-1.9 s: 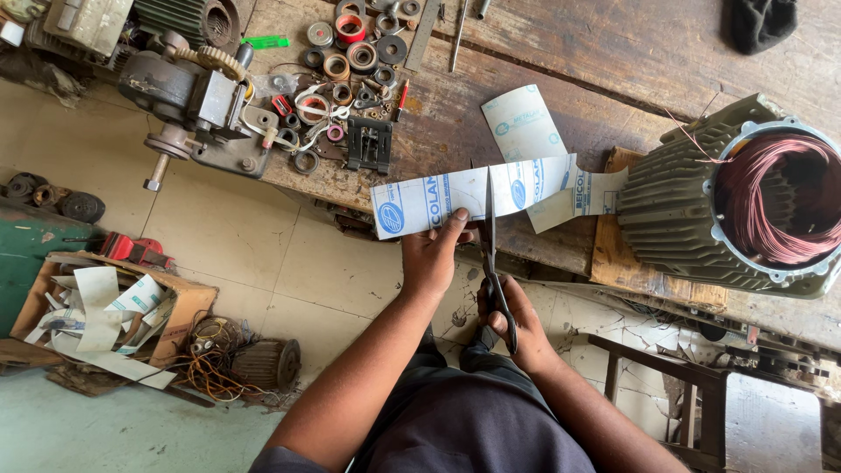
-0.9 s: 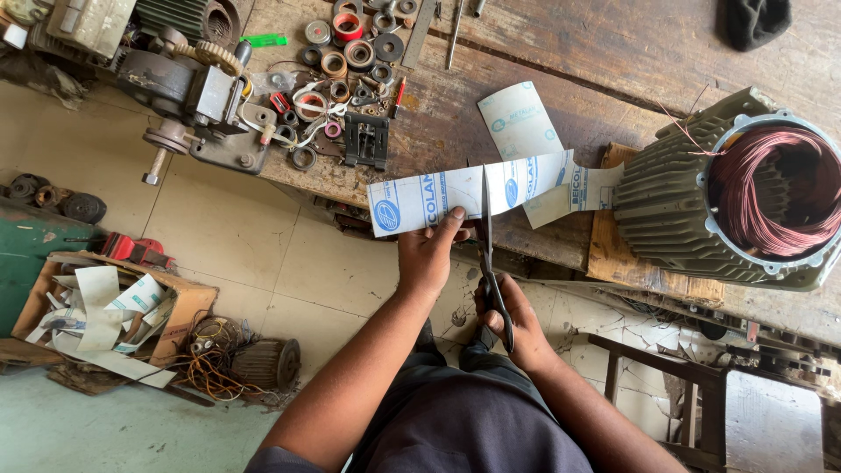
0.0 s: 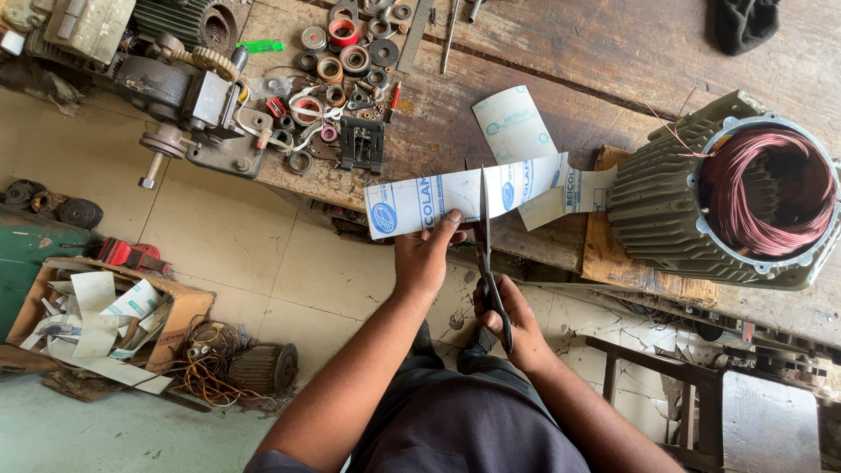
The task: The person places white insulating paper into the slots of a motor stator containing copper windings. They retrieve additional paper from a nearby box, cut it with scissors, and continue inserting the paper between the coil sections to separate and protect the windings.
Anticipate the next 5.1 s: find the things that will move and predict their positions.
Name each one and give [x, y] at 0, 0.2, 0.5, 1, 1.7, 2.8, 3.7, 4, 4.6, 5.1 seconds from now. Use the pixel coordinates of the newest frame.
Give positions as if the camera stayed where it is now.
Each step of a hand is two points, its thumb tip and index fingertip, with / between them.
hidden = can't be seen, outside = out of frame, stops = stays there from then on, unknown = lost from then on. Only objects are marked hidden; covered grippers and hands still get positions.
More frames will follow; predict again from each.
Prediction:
large black-handled scissors: [485, 263] [485, 264] [484, 263] [480, 262] [483, 259] [486, 258] [488, 259] [489, 259] [495, 254] [498, 250]
long white insulating paper strip with blue print: [509, 188] [507, 189] [510, 187] [506, 186] [508, 183] [516, 187] [517, 198] [516, 205] stops
small tapered white insulating paper piece: [413, 205] [413, 206] [412, 204] [411, 202] [411, 199] [418, 196] [419, 194] [420, 182] [426, 166] [432, 159]
left hand: [451, 216]/[453, 210] [452, 215]/[452, 211] [453, 214]/[453, 210] [450, 214]/[451, 208] [449, 210]/[450, 205] [456, 207]/[456, 202] [456, 212]/[457, 202] [452, 207]/[451, 196] [455, 204]/[451, 183] [459, 198]/[456, 186]
right hand: [488, 320]/[478, 296] [488, 319]/[478, 297] [486, 320]/[477, 296] [481, 318]/[474, 293] [482, 314]/[476, 289] [482, 316]/[479, 292] [486, 322]/[487, 300] [494, 323]/[490, 298] [498, 319]/[496, 295] [499, 313]/[501, 294]

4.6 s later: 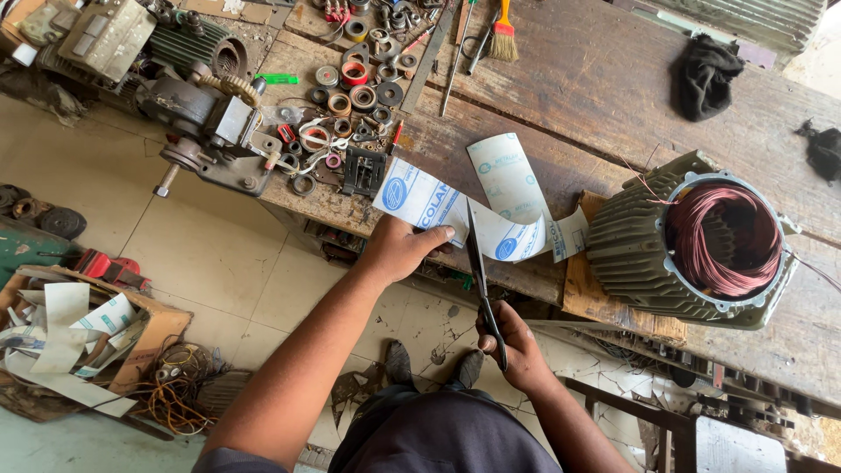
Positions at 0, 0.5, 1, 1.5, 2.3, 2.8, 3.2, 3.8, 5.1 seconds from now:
large black-handled scissors: [481, 284] [484, 280] [492, 276] [516, 264] [530, 232] [524, 224] [526, 218] stops
long white insulating paper strip with blue print: [506, 240] [506, 242] [513, 249] [537, 252] [558, 221] [552, 213] [554, 206] [557, 208] [569, 219]
small tapered white insulating paper piece: [422, 197] [428, 191] [446, 190] [476, 189] [488, 164] [483, 155] [486, 147] [492, 152] [501, 167]
left hand: [447, 233]/[444, 214] [450, 228]/[448, 217] [460, 232]/[460, 227] [489, 229]/[488, 224] [505, 202]/[504, 199] [500, 192]/[496, 187] [497, 172]/[493, 172] [497, 143]/[494, 143] [506, 157]/[499, 161]
right hand: [482, 346]/[480, 324] [483, 341]/[485, 323] [494, 339]/[490, 316] [528, 318]/[507, 291] [544, 282]/[528, 268] [536, 274]/[526, 262] [533, 270]/[526, 257] [531, 272]/[525, 261] [545, 269]/[525, 252]

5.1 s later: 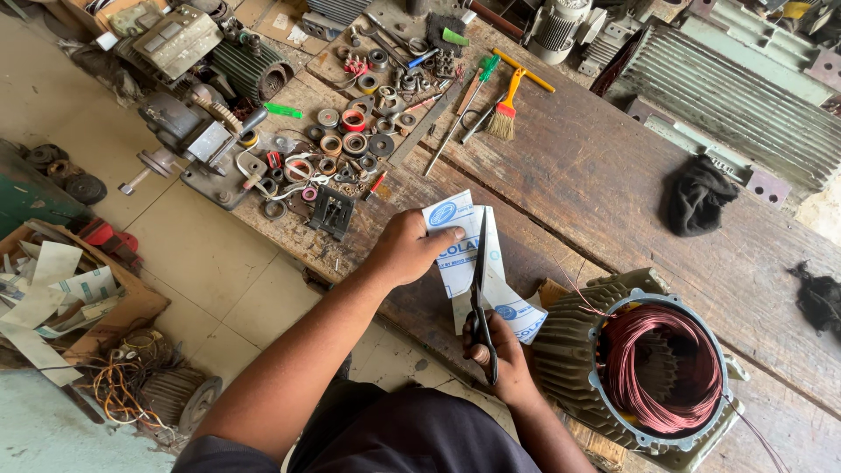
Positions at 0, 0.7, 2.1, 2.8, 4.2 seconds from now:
small tapered white insulating paper piece: [453, 242] [458, 243] [453, 263] [452, 272] [448, 269]
left hand: [458, 234]/[454, 235] [462, 235]/[459, 237] [462, 256]/[462, 248] [463, 266]/[463, 256] [458, 267]/[458, 258]

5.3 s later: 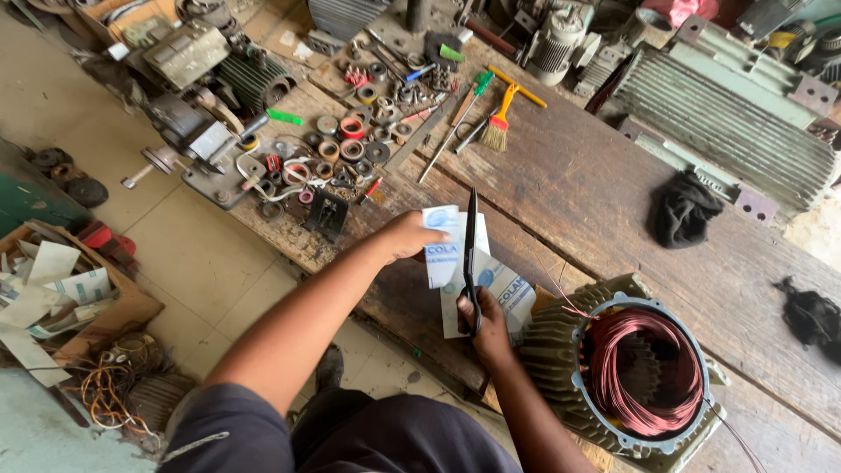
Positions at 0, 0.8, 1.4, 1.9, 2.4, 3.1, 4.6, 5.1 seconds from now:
large black-handled scissors: [469, 267] [434, 252] [448, 250] [464, 304] [490, 259] stops
long white insulating paper strip with blue print: [498, 284] [434, 281] [422, 218] [428, 229] stops
small tapered white insulating paper piece: [442, 246] [323, 240] [406, 250] [405, 256] [433, 317] [718, 454] [659, 417] [660, 415]
left hand: [460, 233]/[462, 226] [315, 245]/[328, 250] [408, 242]/[415, 239] [406, 248]/[412, 255] [428, 317]/[437, 311] [558, 390]/[559, 387] [568, 397]/[573, 396] [572, 405]/[578, 393]
right hand: [453, 290]/[458, 292] [428, 268]/[424, 254] [446, 263]/[460, 264] [458, 347]/[476, 332] [455, 330]/[475, 306] [739, 467]/[752, 447] [690, 396]/[704, 401] [687, 388]/[696, 392]

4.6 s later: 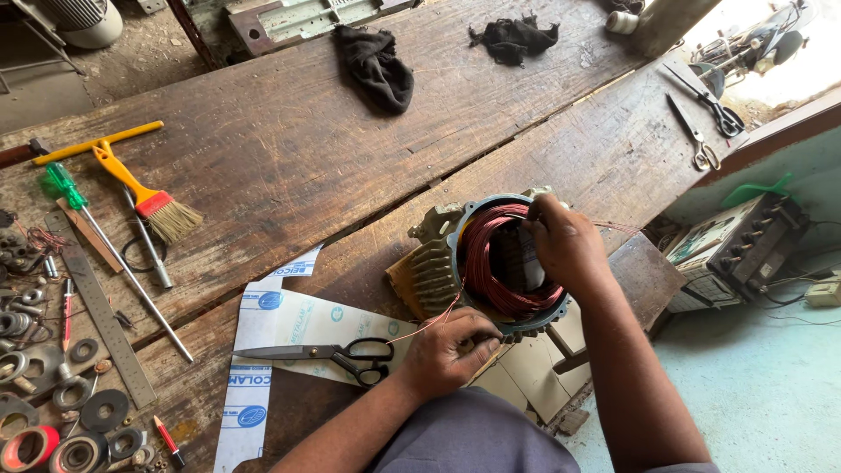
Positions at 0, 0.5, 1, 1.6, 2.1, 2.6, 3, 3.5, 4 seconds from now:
small tapered white insulating paper piece: [532, 256] [531, 254] [506, 211] [482, 198] [481, 212] [457, 219] [448, 223] [427, 234] [453, 217]
left hand: [493, 343]/[494, 336] [505, 355]/[495, 334] [477, 206]/[476, 208] [464, 217]/[459, 221] [450, 223]/[448, 217] [422, 233]/[420, 235] [419, 242]/[415, 241] [418, 258]/[409, 250] [429, 227]/[429, 218]
right hand: [528, 221]/[536, 213] [521, 217]/[527, 212] [516, 227]/[528, 222] [497, 210]/[504, 209] [506, 216]/[510, 213] [483, 210]/[481, 207] [481, 211]/[472, 206] [447, 209]/[445, 209] [469, 202]/[465, 201]

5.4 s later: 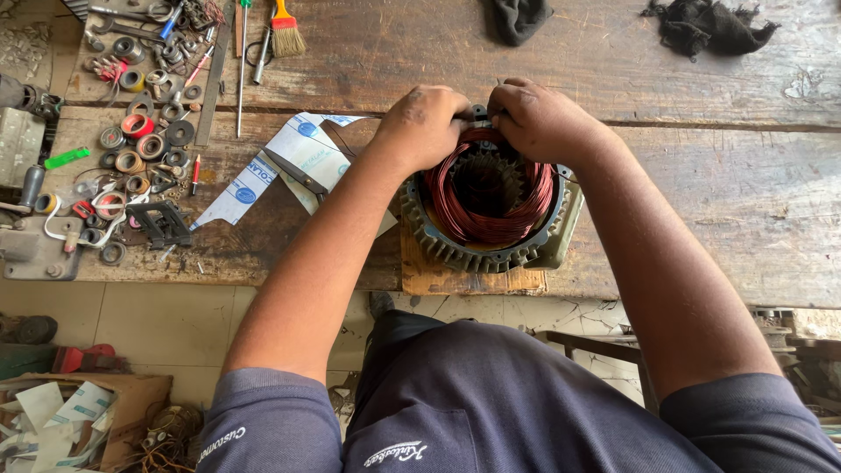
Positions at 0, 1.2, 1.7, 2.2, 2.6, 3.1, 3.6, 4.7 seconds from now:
small tapered white insulating paper piece: [478, 126] [472, 125] [467, 125] [469, 129] [481, 133] [506, 140] [516, 148] [505, 146]
left hand: [464, 126]/[468, 121] [454, 128]/[455, 117] [442, 130]/[452, 120] [445, 134]/[454, 126] [450, 132]/[466, 127] [482, 141]/[493, 139] [486, 154]/[513, 141] [487, 150]/[502, 151]
right hand: [497, 120]/[495, 112] [487, 117]/[489, 112] [488, 119]/[490, 115] [494, 128]/[496, 122] [504, 137]/[503, 124] [521, 139]/[516, 128] [535, 145]/[530, 134] [515, 141]/[517, 136]

